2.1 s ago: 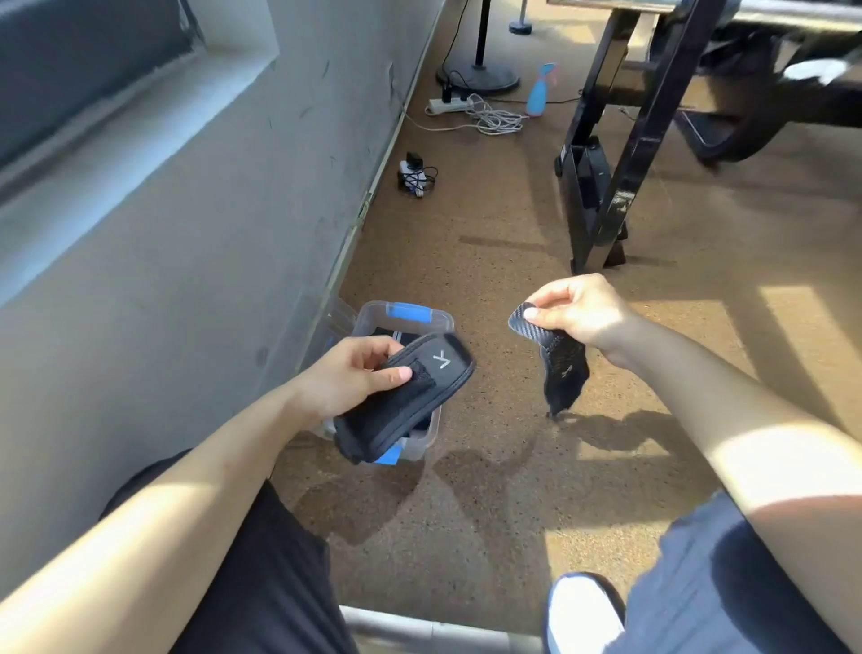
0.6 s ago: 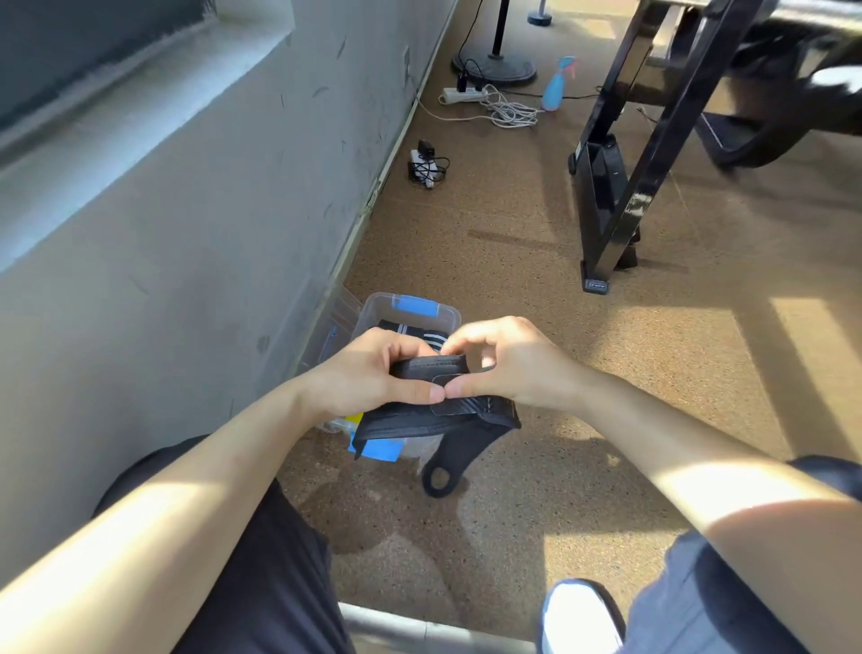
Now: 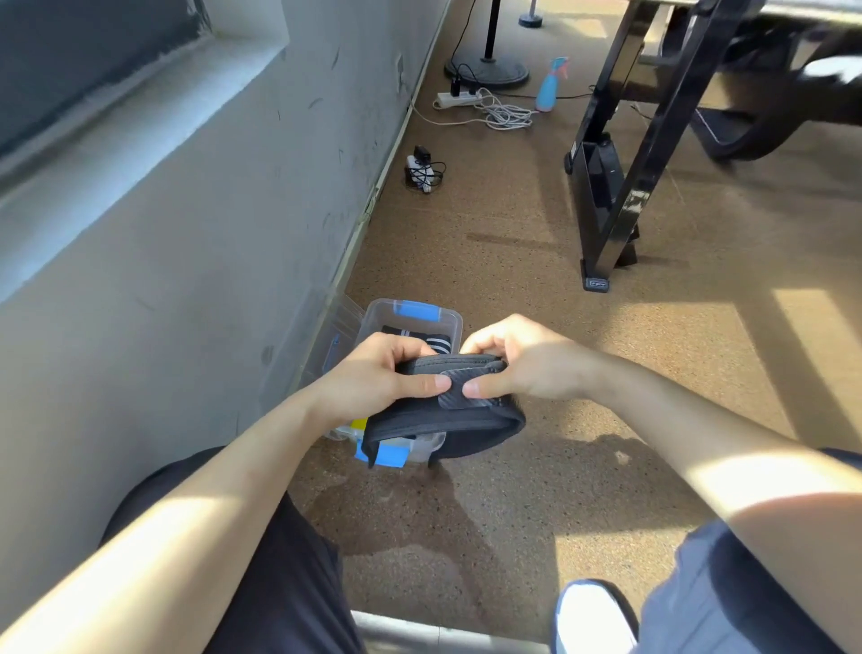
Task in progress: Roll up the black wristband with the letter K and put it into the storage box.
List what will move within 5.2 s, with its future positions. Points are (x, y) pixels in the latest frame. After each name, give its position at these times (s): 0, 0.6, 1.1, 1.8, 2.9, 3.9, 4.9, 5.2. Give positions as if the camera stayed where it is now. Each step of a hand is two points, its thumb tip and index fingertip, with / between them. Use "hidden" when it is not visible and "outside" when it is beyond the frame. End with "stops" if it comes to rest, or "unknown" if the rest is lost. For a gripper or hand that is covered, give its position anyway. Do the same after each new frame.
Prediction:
black wristband with letter K: (447, 405) (438, 420) (482, 387) (462, 399) (452, 494) (436, 487) (429, 468) (450, 464)
left hand: (446, 382)/(444, 382) (440, 380)/(436, 380) (445, 384)/(429, 355) (440, 346)/(431, 352) (448, 431)/(450, 399) (436, 425)/(440, 403) (435, 426)/(441, 391) (442, 415)/(451, 393)
right hand: (463, 390)/(458, 378) (450, 403)/(442, 373) (498, 356)/(476, 348) (468, 372)/(468, 349) (464, 410)/(452, 390) (460, 412)/(449, 384) (453, 411)/(442, 379) (460, 411)/(452, 376)

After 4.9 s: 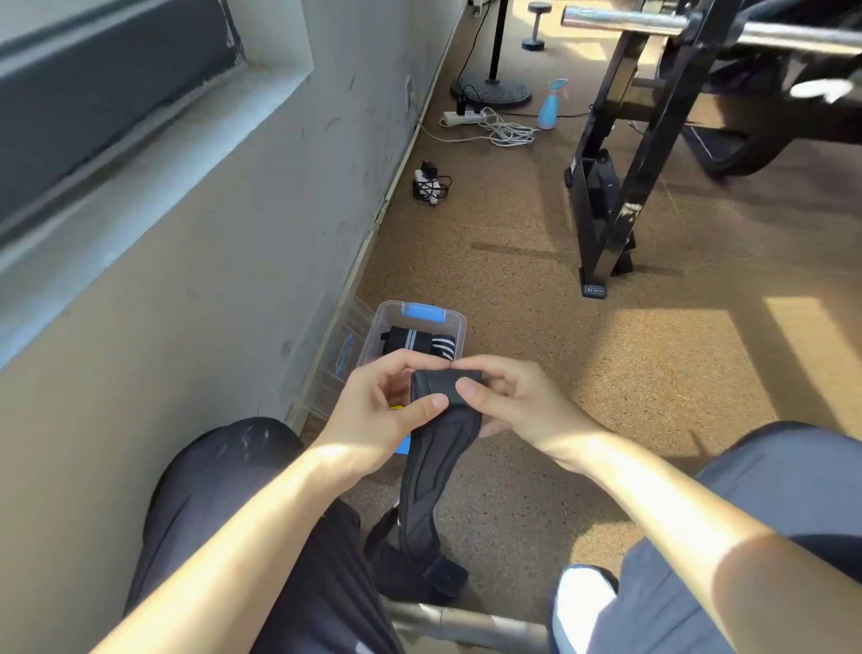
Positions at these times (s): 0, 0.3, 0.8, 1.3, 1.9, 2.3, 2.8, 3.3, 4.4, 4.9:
black wristband with letter K: (436, 434) (455, 431) (442, 429) (461, 428) (447, 429) (454, 424) (451, 410) (450, 405) stops
left hand: (442, 398)/(447, 369) (448, 387)/(455, 371) (441, 393)/(444, 370) (447, 378)/(456, 374) (439, 386)/(438, 357) (448, 380)/(455, 370) (451, 397)/(440, 345) (441, 372)/(449, 360) (446, 389)/(441, 341) (445, 363)/(452, 369)
right hand: (457, 384)/(448, 360) (464, 386)/(456, 356) (463, 374)/(449, 356) (467, 399)/(456, 358) (464, 382)/(450, 363) (467, 401)/(455, 359) (467, 376)/(452, 359) (463, 400)/(458, 351) (475, 362)/(454, 352) (467, 390)/(468, 339)

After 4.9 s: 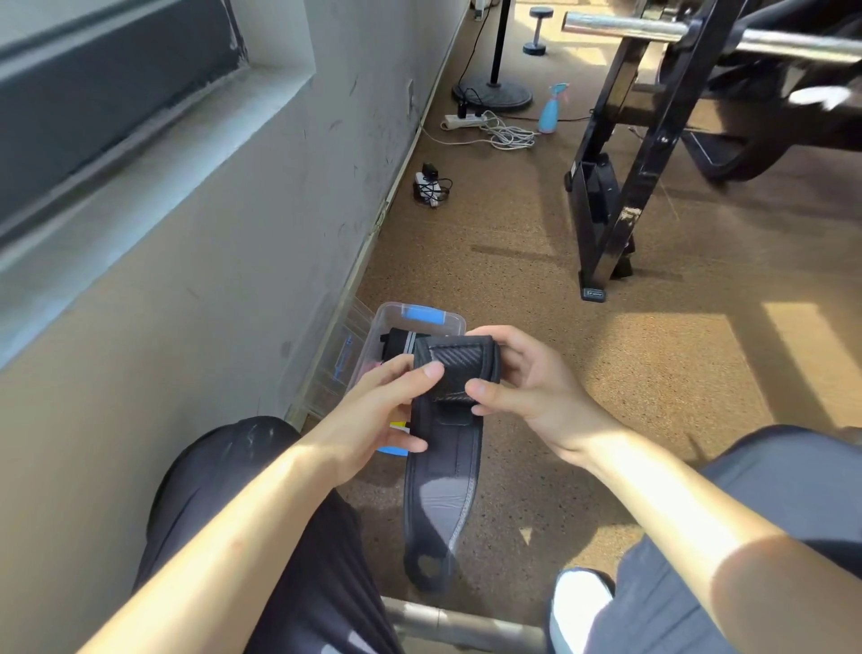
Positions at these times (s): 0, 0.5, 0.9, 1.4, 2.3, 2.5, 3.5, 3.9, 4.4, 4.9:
black wristband with letter K: (451, 402) (445, 392) (445, 389) (446, 383) (434, 324) (422, 315) (393, 381) stops
clear box lid with blue handle: (339, 357) (339, 357) (339, 357) (339, 357) (339, 357) (339, 357) (339, 357) (339, 357) (366, 264) (373, 255)
left hand: (444, 365)/(450, 371) (440, 393)/(435, 342) (439, 364)/(449, 372) (445, 405)/(440, 342) (435, 350)/(416, 296) (413, 301)/(391, 300) (386, 377)/(384, 359) (376, 373)/(371, 367) (346, 364)/(327, 335) (346, 341)/(337, 336)
right hand: (465, 392)/(467, 341) (462, 362)/(446, 357) (464, 397)/(462, 335) (464, 368)/(448, 356) (447, 316)/(445, 297) (432, 316)/(435, 298) (388, 390)/(391, 363) (390, 392)/(386, 369) (400, 391)/(396, 364) (407, 392)/(412, 367)

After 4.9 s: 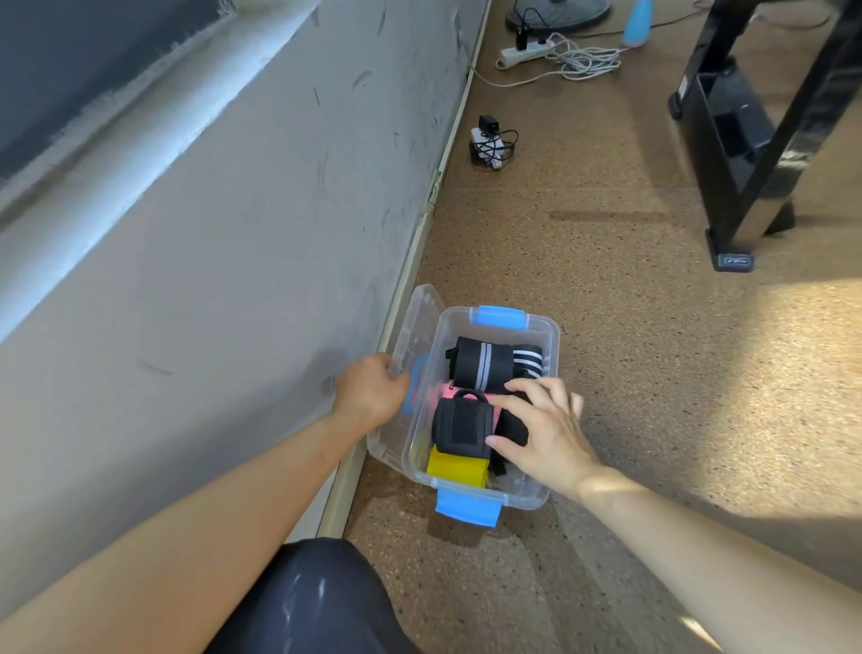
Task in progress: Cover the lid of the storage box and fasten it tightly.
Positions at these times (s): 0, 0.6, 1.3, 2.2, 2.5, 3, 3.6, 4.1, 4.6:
clear box lid with blue handle: (408, 382) (427, 408) (487, 389) (436, 356) (436, 358) (452, 356) (449, 425) (459, 416) (450, 415)
left hand: (402, 372)/(391, 363) (497, 415)/(486, 373) (439, 415)/(429, 372) (463, 467)/(466, 363) (464, 467)/(466, 363) (468, 464)/(468, 363) (468, 468)/(462, 367) (467, 448)/(470, 378) (467, 446)/(469, 380)
right hand: (488, 437)/(490, 399) (487, 359)/(510, 320) (545, 400)/(551, 359) (500, 329)/(493, 309) (502, 329)/(513, 297) (500, 324)/(499, 308) (508, 466)/(537, 393) (498, 459)/(499, 422) (496, 466)/(499, 435)

